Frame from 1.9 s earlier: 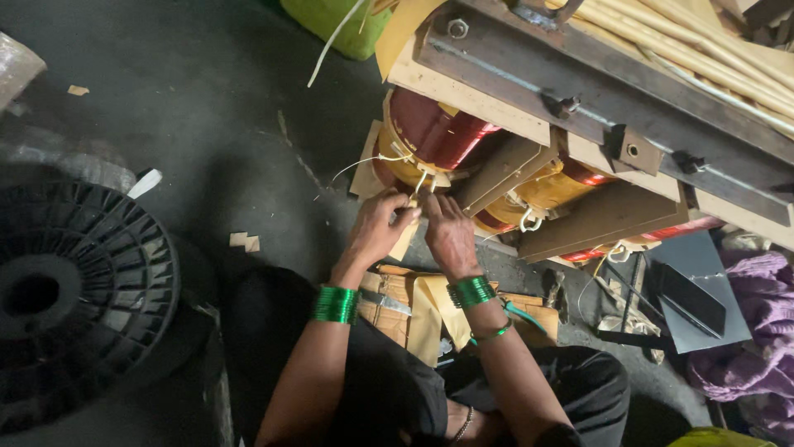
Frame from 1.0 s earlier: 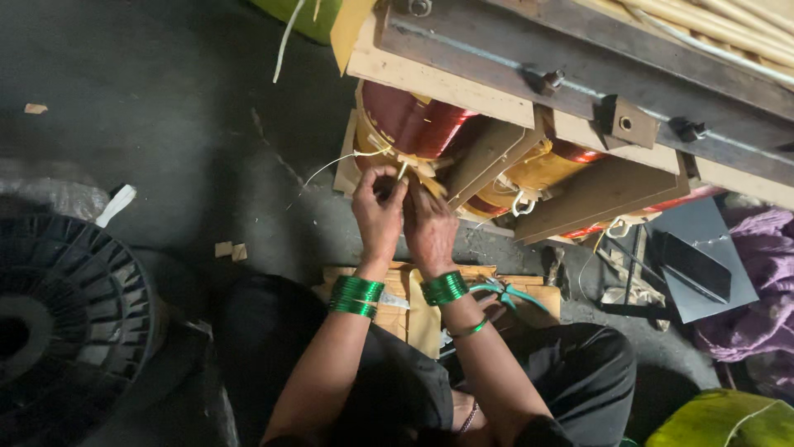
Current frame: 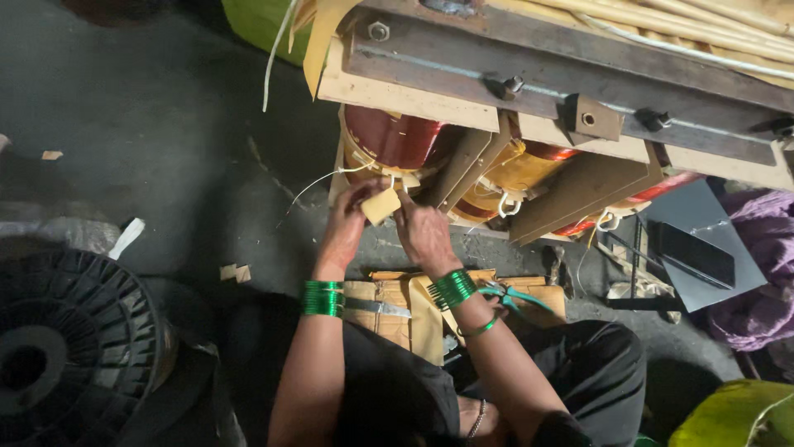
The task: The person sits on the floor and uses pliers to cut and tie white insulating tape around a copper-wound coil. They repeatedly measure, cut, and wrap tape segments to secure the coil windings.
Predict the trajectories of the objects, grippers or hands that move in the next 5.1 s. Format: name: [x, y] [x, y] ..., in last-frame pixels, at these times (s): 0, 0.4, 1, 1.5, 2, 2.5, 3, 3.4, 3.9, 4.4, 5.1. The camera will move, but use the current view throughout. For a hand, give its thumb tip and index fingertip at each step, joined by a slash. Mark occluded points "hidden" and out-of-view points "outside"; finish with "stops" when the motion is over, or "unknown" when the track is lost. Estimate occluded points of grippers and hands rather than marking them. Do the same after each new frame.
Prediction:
short tan insulating tape piece: [381, 205] [409, 180] [391, 198] [396, 182] [402, 190] [384, 192] [364, 187] [345, 188] [346, 192] [357, 199] [384, 199]
left hand: [376, 191]/[382, 184] [391, 190]/[388, 188] [388, 196]/[380, 186] [393, 179]/[385, 183] [390, 191]/[394, 192] [377, 194]/[373, 183] [358, 188]/[362, 178] [346, 181]/[340, 180] [354, 183]/[346, 178] [358, 189]/[351, 191] [376, 194]/[376, 191]
right hand: [394, 209]/[398, 185] [406, 203]/[419, 197] [395, 207]/[387, 205] [389, 207]/[397, 195] [396, 200]/[397, 205] [376, 234]/[383, 198] [372, 208]/[362, 187] [576, 375]/[601, 351] outside outside [382, 212]/[394, 187]

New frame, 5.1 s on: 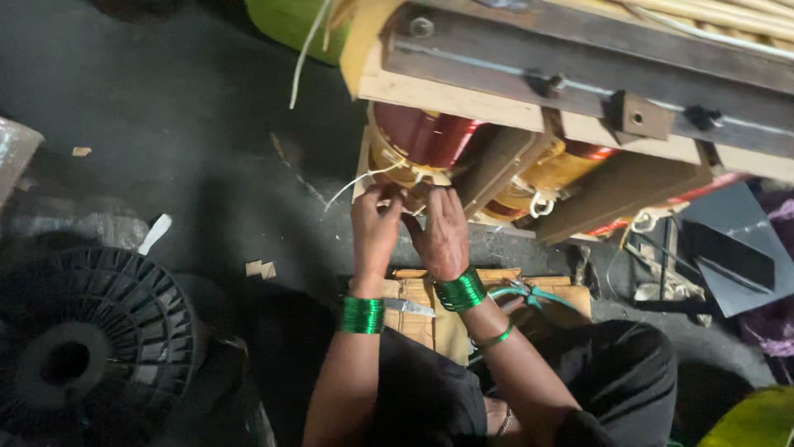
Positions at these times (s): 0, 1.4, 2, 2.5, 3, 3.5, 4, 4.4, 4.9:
short tan insulating tape piece: [411, 197] [427, 191] [421, 195] [428, 196] [422, 194] stops
left hand: [402, 192]/[401, 189] [426, 195]/[427, 189] [424, 198]/[423, 190] [417, 199]/[417, 196] [404, 197]/[407, 191] [425, 198]/[418, 184] [421, 194]/[421, 183] [420, 192]/[416, 187] [386, 195]/[388, 188]
right hand: [409, 211]/[422, 186] [445, 214]/[440, 200] [436, 204]/[436, 193] [427, 210]/[435, 189] [429, 200]/[429, 192] [433, 192]/[433, 180] [434, 211]/[433, 195] [428, 197]/[424, 191] [498, 304]/[503, 286]

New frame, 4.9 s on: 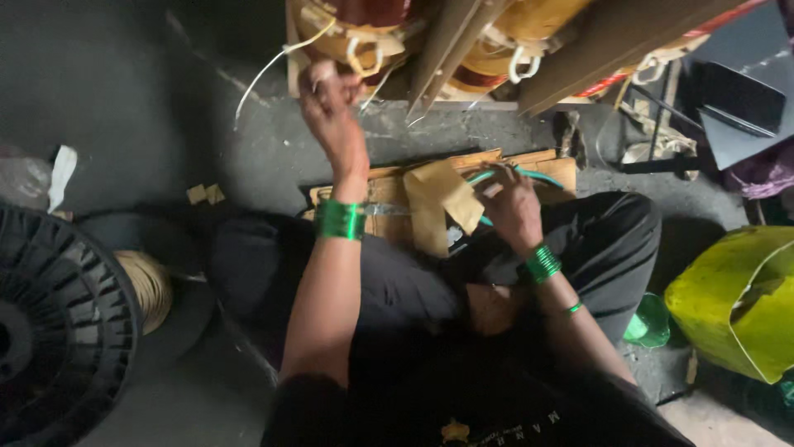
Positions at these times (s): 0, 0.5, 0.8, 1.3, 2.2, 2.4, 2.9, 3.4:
long tan insulating tape strip: [452, 195] [537, 237] [583, 239] [593, 239] [667, 273] [751, 297] [728, 298] [724, 305]
folded tan insulating tape strip: [428, 232] [428, 232] [449, 229] [460, 224] [470, 226] stops
left hand: [328, 78]/[330, 68] [486, 217]/[500, 188] [486, 225]/[481, 208] [490, 204]/[485, 202] [512, 226]/[510, 194] [565, 264]/[575, 228] [558, 255]/[565, 253] [554, 252]/[561, 263]
right hand: [478, 191]/[482, 171] [497, 212]/[493, 191] [562, 226]/[565, 201] [592, 224]/[588, 223] [628, 272]/[615, 265] [636, 280]/[621, 273] [635, 304]/[631, 302] [622, 326]/[623, 319]

